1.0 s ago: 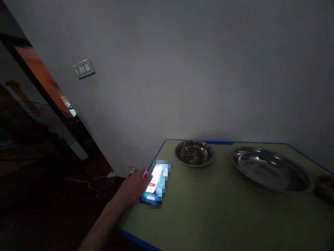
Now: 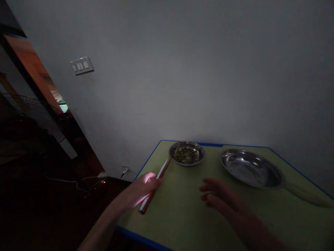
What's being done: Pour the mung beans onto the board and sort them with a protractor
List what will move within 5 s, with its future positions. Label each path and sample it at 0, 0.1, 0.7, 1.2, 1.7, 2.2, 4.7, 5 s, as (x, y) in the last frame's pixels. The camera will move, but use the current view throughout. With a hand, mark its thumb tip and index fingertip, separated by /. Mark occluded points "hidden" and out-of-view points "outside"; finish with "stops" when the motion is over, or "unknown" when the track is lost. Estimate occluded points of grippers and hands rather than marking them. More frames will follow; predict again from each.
smartphone with lit screen: (154, 185) (170, 190) (202, 189) (196, 187) (196, 188) (198, 189) (156, 163) (156, 163)
left hand: (164, 180)/(161, 185) (180, 187)/(172, 182) (197, 197)/(191, 175) (190, 198)/(185, 174) (190, 203)/(187, 175) (193, 208)/(186, 175) unknown
right hand: (206, 192)/(201, 181) (194, 185)/(189, 174) (202, 154)/(203, 155) (206, 164)/(200, 152) (203, 169)/(200, 154) (194, 167)/(201, 155) (280, 167)/(276, 164) (287, 170)/(283, 168)

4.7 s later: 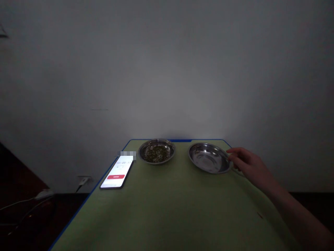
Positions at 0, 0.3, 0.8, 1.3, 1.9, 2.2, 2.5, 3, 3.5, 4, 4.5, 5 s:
small round steel bowl: (157, 151) (157, 151) (157, 151) (157, 151) (157, 151) (157, 151) (156, 152) (157, 150) (164, 149) (167, 148) stops
wide shallow steel dish: (210, 158) (210, 158) (209, 158) (209, 158) (209, 158) (209, 158) (209, 158) (217, 157) (216, 159) (219, 160) (217, 161) (216, 161)
right hand: (229, 156)/(227, 154) (233, 158)/(231, 157) (239, 159)/(236, 157) (251, 160)/(248, 158) (247, 157)/(244, 157) (238, 155)/(236, 159) (223, 157)/(223, 158) (233, 156)/(227, 155) (233, 156)/(228, 153) (236, 158)/(230, 155) (234, 159)/(226, 156) (233, 159)/(226, 155)

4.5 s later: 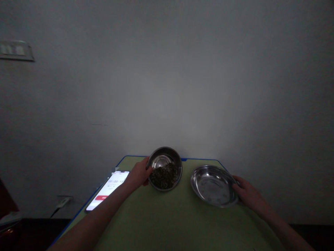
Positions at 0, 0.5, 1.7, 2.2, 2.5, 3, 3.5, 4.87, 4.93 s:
small round steel bowl: (164, 169) (165, 167) (167, 164) (168, 166) (169, 166) (170, 165) (170, 164) (174, 164) (174, 163)
left hand: (151, 167)/(154, 164) (152, 165)/(154, 163) (154, 164)/(156, 158) (155, 165)/(157, 156) (156, 164)/(158, 154) (156, 164)/(158, 153) (155, 163)/(158, 152) (158, 166)/(165, 152) (158, 166)/(165, 152)
right hand: (232, 183)/(224, 179) (231, 183)/(224, 178) (232, 185)/(224, 181) (233, 184)/(226, 179) (234, 185)/(227, 180) (237, 187)/(231, 182) stops

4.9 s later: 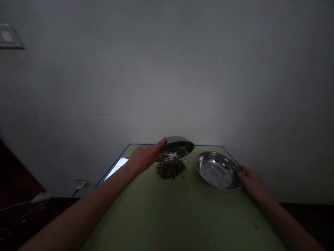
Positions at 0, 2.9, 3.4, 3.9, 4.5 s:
wide shallow steel dish: (219, 171) (223, 160) (211, 149) (210, 152) (210, 152)
right hand: (237, 171)/(230, 167) (241, 163)/(236, 159) (222, 152)/(223, 150) (232, 159)/(236, 158) (236, 183)/(241, 183)

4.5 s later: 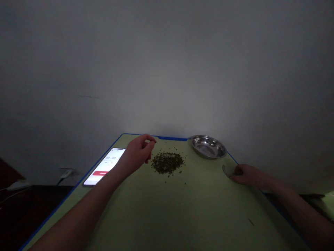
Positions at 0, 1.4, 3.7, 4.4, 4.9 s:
left hand: (154, 145)/(155, 145) (145, 154)/(148, 154) (124, 159)/(108, 159) (130, 148)/(114, 146) (133, 146)/(125, 140)
right hand: (231, 178)/(235, 178) (229, 180)/(229, 173) unknown

